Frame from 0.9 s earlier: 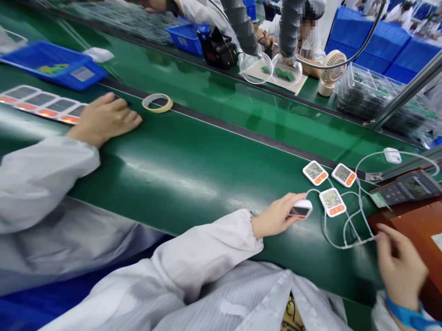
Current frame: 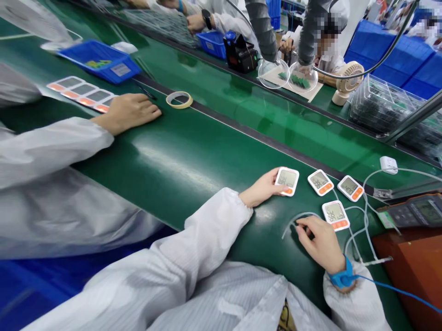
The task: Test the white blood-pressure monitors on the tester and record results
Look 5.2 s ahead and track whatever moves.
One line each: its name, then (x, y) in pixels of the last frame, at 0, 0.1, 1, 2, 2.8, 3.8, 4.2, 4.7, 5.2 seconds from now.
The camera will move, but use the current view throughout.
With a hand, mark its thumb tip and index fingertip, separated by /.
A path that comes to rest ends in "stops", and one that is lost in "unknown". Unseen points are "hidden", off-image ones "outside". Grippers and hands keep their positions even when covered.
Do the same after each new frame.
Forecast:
white blood-pressure monitor with orange buttons: (287, 181) (286, 172) (302, 169) stops
white blood-pressure monitor with orange buttons: (336, 215) (336, 215) (313, 209) (281, 161) stops
white blood-pressure monitor with orange buttons: (320, 182) (320, 182) (320, 182) (320, 182) (322, 206) (295, 178) (263, 151) stops
branched translucent air tubing: (311, 215) (308, 230) (336, 211) (343, 218) (347, 219) (349, 217) stops
left hand: (292, 190)/(290, 172) (291, 181)/(287, 163) (320, 216)/(320, 209) (286, 165)/(280, 156) (314, 215)/(326, 199) (295, 187)/(298, 168) (266, 156)/(264, 147) (333, 195)/(334, 176) (341, 205)/(350, 185)
right hand: (303, 226)/(300, 226) (313, 217)/(311, 212) (333, 208)/(322, 204) (303, 223)/(301, 218) (322, 210)/(327, 198) (313, 216)/(312, 216) (311, 216)/(311, 207) (311, 215)/(312, 208) (314, 219)/(309, 211)

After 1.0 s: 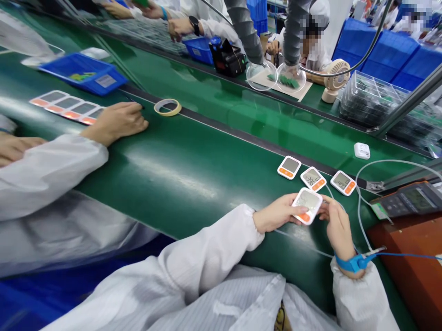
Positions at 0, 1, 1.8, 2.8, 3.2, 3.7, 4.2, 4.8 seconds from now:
white blood-pressure monitor with orange buttons: (307, 206) (275, 161) stops
white blood-pressure monitor with orange buttons: (313, 179) (313, 179) (316, 203) (287, 177) (255, 153) stops
white blood-pressure monitor with orange buttons: (343, 183) (343, 183) (343, 183) (343, 183) (343, 183) (343, 183) (340, 186) (335, 204)
branched translucent air tubing: (331, 207) (338, 213) (341, 214) (343, 212) (345, 214) (345, 214) (345, 214) (365, 231)
left hand: (313, 212)/(315, 206) (279, 165)/(273, 157) (309, 212)/(320, 196) (288, 186)/(290, 167) (258, 158)/(257, 148) (327, 191)/(327, 173) (337, 201)/(344, 180) (338, 223)/(344, 193)
right hand: (327, 204)/(316, 201) (299, 221)/(297, 216) (316, 207)/(321, 195) (308, 213)/(307, 214) (307, 213)/(307, 205) (307, 213)/(308, 205) (310, 216)/(304, 209) (336, 202)/(339, 193)

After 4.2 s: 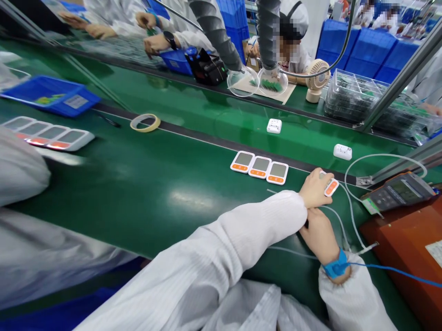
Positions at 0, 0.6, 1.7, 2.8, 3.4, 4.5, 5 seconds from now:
white blood-pressure monitor with orange buttons: (242, 162) (242, 162) (242, 162) (242, 162) (242, 162) (263, 154) (293, 131)
white blood-pressure monitor with orange buttons: (329, 185) (323, 205) (323, 192) (316, 175) (225, 158) (246, 144) (278, 126)
branched translucent air tubing: (337, 216) (355, 229) (321, 223) (330, 212) stops
left hand: (328, 200)/(333, 179) (329, 224)/(330, 193) (325, 204)/(326, 188) (319, 183)/(318, 173) (218, 158)/(219, 153) (265, 166)/(266, 145) (300, 138)/(294, 125)
right hand: (301, 220)/(296, 213) (324, 203)/(327, 192) (335, 200)/(331, 196) (316, 206)/(320, 191) (299, 219)/(299, 206) stops

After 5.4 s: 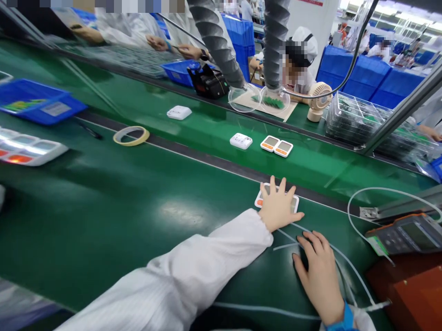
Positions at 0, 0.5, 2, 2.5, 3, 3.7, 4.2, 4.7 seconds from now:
white blood-pressure monitor with orange buttons: (294, 203) (301, 175) (84, 219) stops
white blood-pressure monitor with orange buttons: (263, 196) (275, 170) (48, 209) stops
branched translucent air tubing: (340, 257) (340, 257) (313, 233) (305, 238) (310, 247) (314, 244) (314, 248) (317, 249)
left hand: (304, 211)/(296, 186) (305, 187)/(299, 169) (298, 207)/(301, 204) (293, 193)/(296, 196) (304, 211)/(306, 214) (309, 218)/(310, 216) stops
right hand: (300, 253)/(297, 240) (300, 253)/(297, 239) (325, 235)/(328, 226) (315, 242)/(312, 237) (281, 255)/(283, 257) (278, 261)/(283, 261) stops

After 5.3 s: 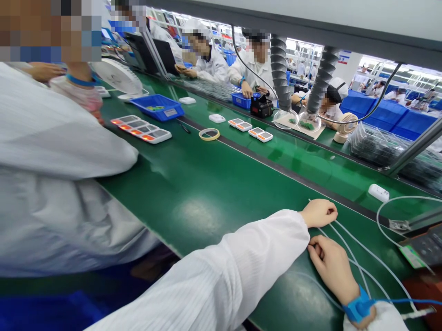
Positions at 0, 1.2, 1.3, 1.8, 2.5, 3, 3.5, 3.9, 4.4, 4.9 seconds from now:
branched translucent air tubing: (346, 245) (348, 248) (348, 248) (348, 248) (348, 247) (348, 247) (350, 249) (360, 254) (350, 251) (349, 248)
right hand: (311, 247)/(309, 251) (312, 246)/(310, 251) (312, 247)/(310, 251) (314, 242)/(312, 245) (325, 247)/(313, 246) (327, 244)/(317, 231) (322, 239)/(318, 229) (332, 246)/(327, 230) (320, 249)/(311, 249) (318, 250)/(309, 250)

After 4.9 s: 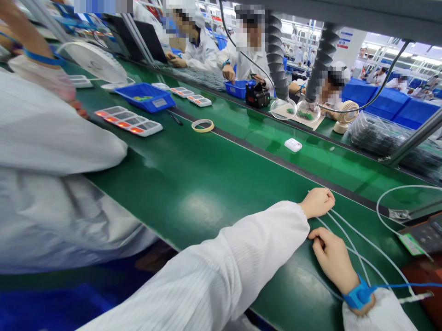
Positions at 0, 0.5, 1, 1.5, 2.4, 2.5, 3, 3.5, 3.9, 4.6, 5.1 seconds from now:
left hand: (331, 201)/(334, 205) (336, 202)/(331, 212) (328, 201)/(336, 200) (342, 202)/(335, 208) (334, 194)/(331, 202) (329, 193)/(332, 197) (331, 194)/(329, 205) (319, 192)/(329, 193) (319, 192)/(324, 196) (330, 195)/(336, 191) (324, 198)/(329, 201)
right hand: (318, 240)/(309, 241) (318, 240)/(309, 240) (318, 240)/(308, 241) (318, 240)/(309, 241) (316, 240)/(304, 239) (315, 240)/(304, 238) (316, 240)/(305, 239) (316, 240)/(304, 239) (316, 240)/(305, 239) (316, 235)/(308, 227) (314, 236)/(306, 233)

